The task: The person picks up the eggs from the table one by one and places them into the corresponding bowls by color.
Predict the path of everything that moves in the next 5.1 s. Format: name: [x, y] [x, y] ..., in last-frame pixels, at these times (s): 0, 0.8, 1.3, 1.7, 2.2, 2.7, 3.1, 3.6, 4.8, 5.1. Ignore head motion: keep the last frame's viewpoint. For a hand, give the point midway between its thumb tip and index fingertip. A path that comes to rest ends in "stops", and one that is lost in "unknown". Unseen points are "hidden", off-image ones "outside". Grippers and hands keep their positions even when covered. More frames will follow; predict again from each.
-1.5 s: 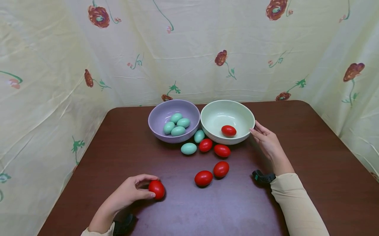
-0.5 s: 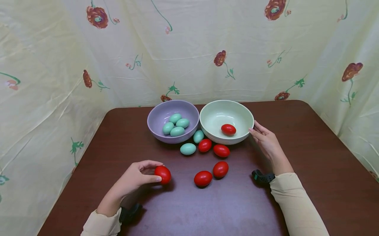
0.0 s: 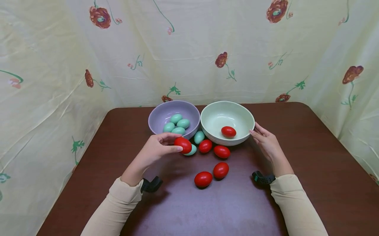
red egg: [183, 145] [210, 126] [219, 119] [223, 116] [227, 116] [229, 116] [229, 119] [227, 121] [229, 126] [229, 122]
left hand: [181, 143] [209, 122] [218, 116] [223, 113] [226, 113] [228, 114] [229, 116] [228, 120] [227, 124] [229, 118]

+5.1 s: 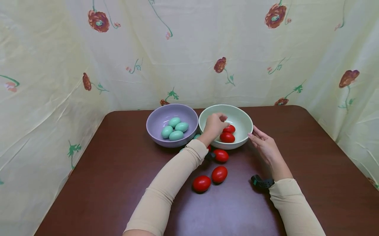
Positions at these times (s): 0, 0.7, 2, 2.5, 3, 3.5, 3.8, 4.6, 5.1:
red egg: [201, 184] [201, 184] [201, 184] [201, 184] [203, 183] [203, 184] [203, 183] [205, 168] [211, 148]
left hand: [228, 121] [221, 142] [206, 172] [205, 176] [205, 180] [206, 184] [205, 184] [206, 167] [213, 146]

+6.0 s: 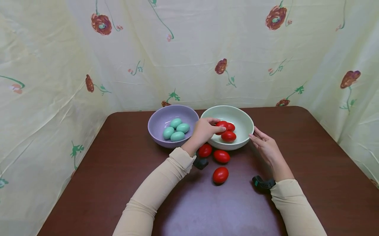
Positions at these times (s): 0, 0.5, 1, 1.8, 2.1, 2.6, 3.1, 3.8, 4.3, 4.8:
red egg: [221, 127] [222, 124] [224, 127] [225, 130] [225, 132] [224, 134] [220, 134] stops
left hand: [223, 125] [224, 121] [225, 125] [226, 129] [227, 130] [226, 132] [228, 127] [225, 134] [226, 149] [227, 163]

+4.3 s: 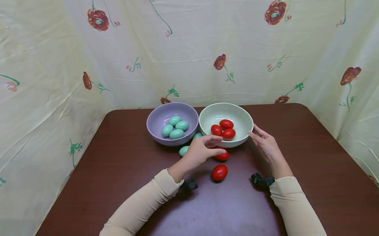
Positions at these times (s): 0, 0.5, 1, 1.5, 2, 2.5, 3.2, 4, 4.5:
red egg: [220, 172] [220, 172] [220, 172] [220, 172] [220, 171] [220, 172] [219, 155] [218, 130] [216, 118]
left hand: [224, 146] [225, 160] [224, 167] [222, 169] [222, 172] [223, 173] [222, 154] [220, 129] [218, 116]

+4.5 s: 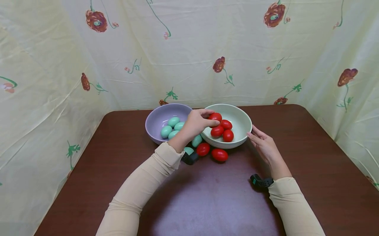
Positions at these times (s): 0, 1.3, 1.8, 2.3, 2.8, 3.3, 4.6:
left hand: [217, 117] [217, 111] [218, 118] [219, 121] [219, 124] [220, 125] [217, 117]

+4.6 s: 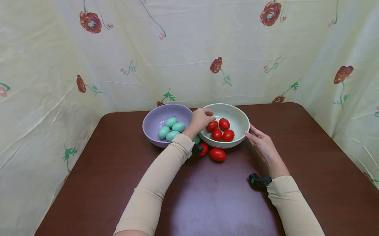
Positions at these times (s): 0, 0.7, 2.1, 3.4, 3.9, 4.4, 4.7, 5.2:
left hand: [213, 116] [199, 129] [184, 151] [183, 154] [184, 155] [184, 155] [184, 154] [184, 152]

